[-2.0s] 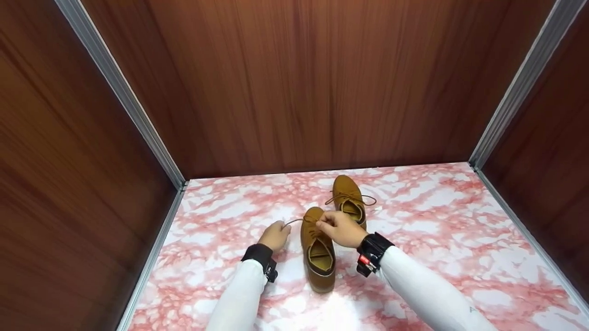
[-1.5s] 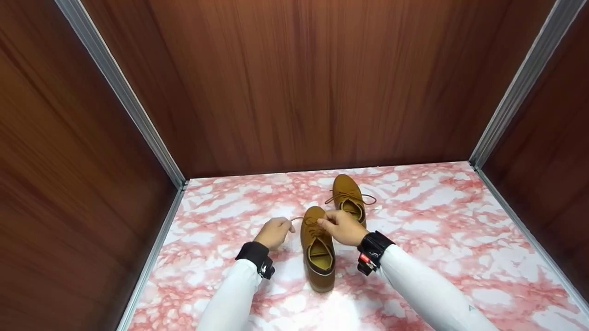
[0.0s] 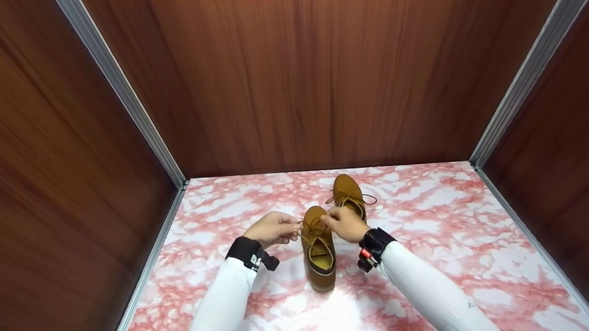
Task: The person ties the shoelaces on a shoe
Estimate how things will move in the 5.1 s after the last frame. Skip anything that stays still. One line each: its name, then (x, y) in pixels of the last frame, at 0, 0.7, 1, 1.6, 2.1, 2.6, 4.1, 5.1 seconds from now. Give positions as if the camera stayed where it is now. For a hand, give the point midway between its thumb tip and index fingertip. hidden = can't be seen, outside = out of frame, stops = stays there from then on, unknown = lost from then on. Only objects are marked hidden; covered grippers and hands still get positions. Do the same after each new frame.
left hand: (306, 226) (317, 240) (317, 238) (317, 218) (316, 220) (310, 221) (302, 228) (320, 233)
right hand: (329, 219) (329, 218) (328, 218) (327, 218) (326, 216) (322, 238) (328, 237) (332, 231)

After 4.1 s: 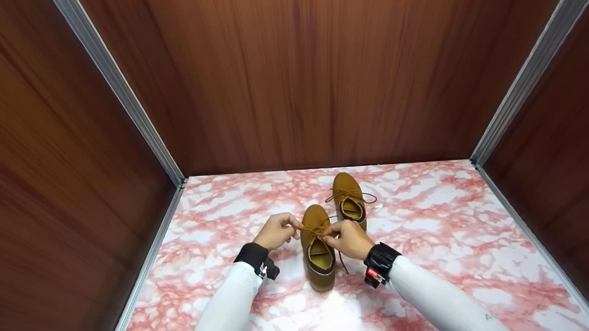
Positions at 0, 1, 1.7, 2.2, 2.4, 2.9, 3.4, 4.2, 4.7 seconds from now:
left hand: (301, 227) (320, 232) (318, 233) (318, 233) (319, 233) (318, 233) (315, 225) stops

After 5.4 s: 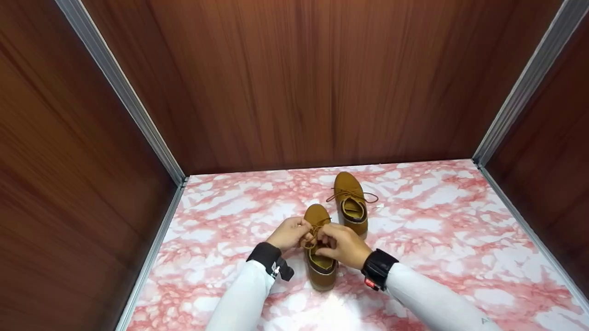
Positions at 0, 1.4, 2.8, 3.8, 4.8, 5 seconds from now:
left hand: (316, 226) (304, 227) (311, 230) (302, 235) (304, 242) (305, 247)
right hand: (322, 244) (344, 221) (349, 226) (358, 222) (356, 229) (354, 235)

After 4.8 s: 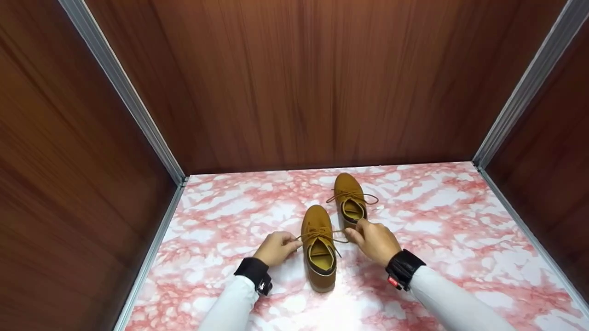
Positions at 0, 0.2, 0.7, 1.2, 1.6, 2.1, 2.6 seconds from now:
tan suede shoe: (318, 248) (318, 248) (318, 248) (318, 247) (316, 222) (309, 206) (309, 209)
brown shoelace: (319, 235) (319, 235) (319, 235) (319, 235) (315, 215) (309, 198) (309, 197)
left hand: (304, 243) (304, 248) (313, 255) (314, 253) (311, 234) (307, 216) (307, 215)
right hand: (356, 231) (354, 237) (340, 263) (333, 263) (325, 241) (323, 217) (326, 213)

